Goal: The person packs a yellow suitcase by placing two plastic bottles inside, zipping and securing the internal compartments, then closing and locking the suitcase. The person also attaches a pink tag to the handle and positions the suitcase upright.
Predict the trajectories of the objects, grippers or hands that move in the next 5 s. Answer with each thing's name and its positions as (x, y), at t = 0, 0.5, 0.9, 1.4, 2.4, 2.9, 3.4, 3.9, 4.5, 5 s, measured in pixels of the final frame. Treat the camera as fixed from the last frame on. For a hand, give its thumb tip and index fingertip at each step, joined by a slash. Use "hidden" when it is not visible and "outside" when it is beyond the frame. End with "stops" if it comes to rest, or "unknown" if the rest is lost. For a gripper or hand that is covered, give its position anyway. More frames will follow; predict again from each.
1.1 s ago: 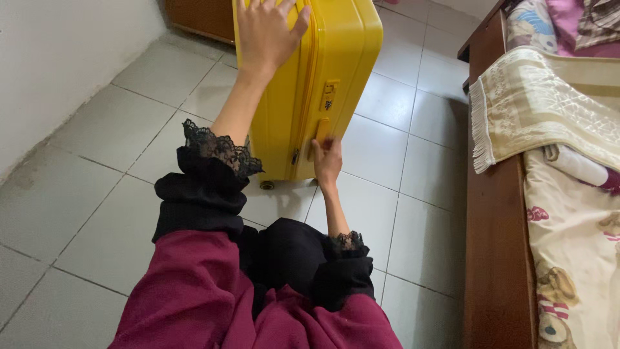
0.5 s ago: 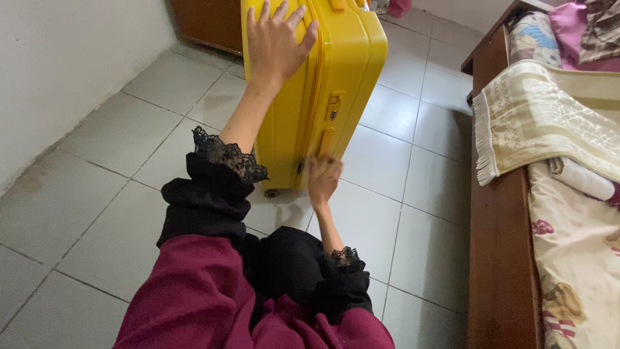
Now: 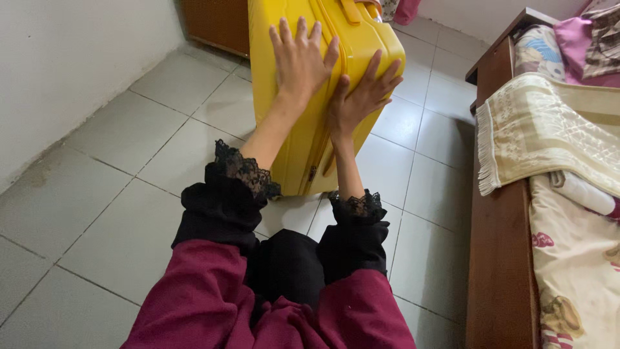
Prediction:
yellow hard-shell suitcase: (315, 97) (310, 97) (303, 103) (289, 106) (262, 77) (255, 61) (243, 39) (216, 3) outside outside
left hand: (334, 41)/(314, 22) (359, 79)/(347, 58) (264, 12)/(269, 4) (268, 37)/(258, 23) (239, 62)/(201, 30) (235, 32)/(196, 11) (224, 24)/outside outside outside outside
right hand: (347, 77)/(384, 57) (397, 84)/(409, 57) (369, 92)/(390, 67) (350, 93)/(374, 72) (340, 50)/(346, 32) (299, 45)/(324, 2) (277, 17)/outside outside outside outside

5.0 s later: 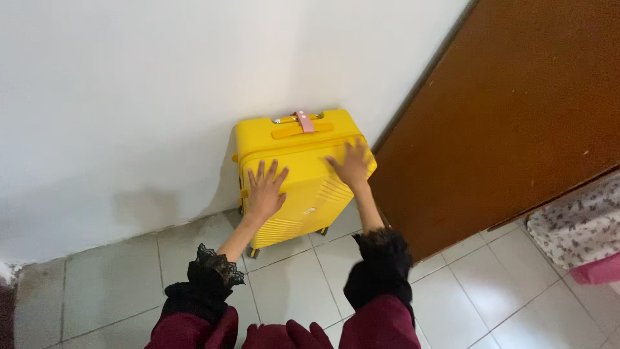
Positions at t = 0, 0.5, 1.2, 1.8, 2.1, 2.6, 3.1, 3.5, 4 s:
yellow hard-shell suitcase: (301, 179) (305, 169) (314, 169) (326, 162) (332, 151) (331, 147) (330, 145) (328, 150) (332, 169)
left hand: (286, 196)/(286, 169) (291, 194)/(291, 169) (288, 177)/(255, 160) (304, 162)/(275, 145) (309, 145)/(286, 127) (308, 139)/(289, 122) (308, 137)/(287, 122) (304, 142)/(284, 125) (310, 187)/(287, 162)
right hand: (326, 159)/(348, 144) (289, 147)/(301, 124) (303, 153)/(317, 130) (318, 142)/(333, 118) (323, 127)/(338, 106) (324, 125)/(340, 105) (346, 139)/(375, 132) (346, 142)/(371, 134) (325, 173)/(356, 157)

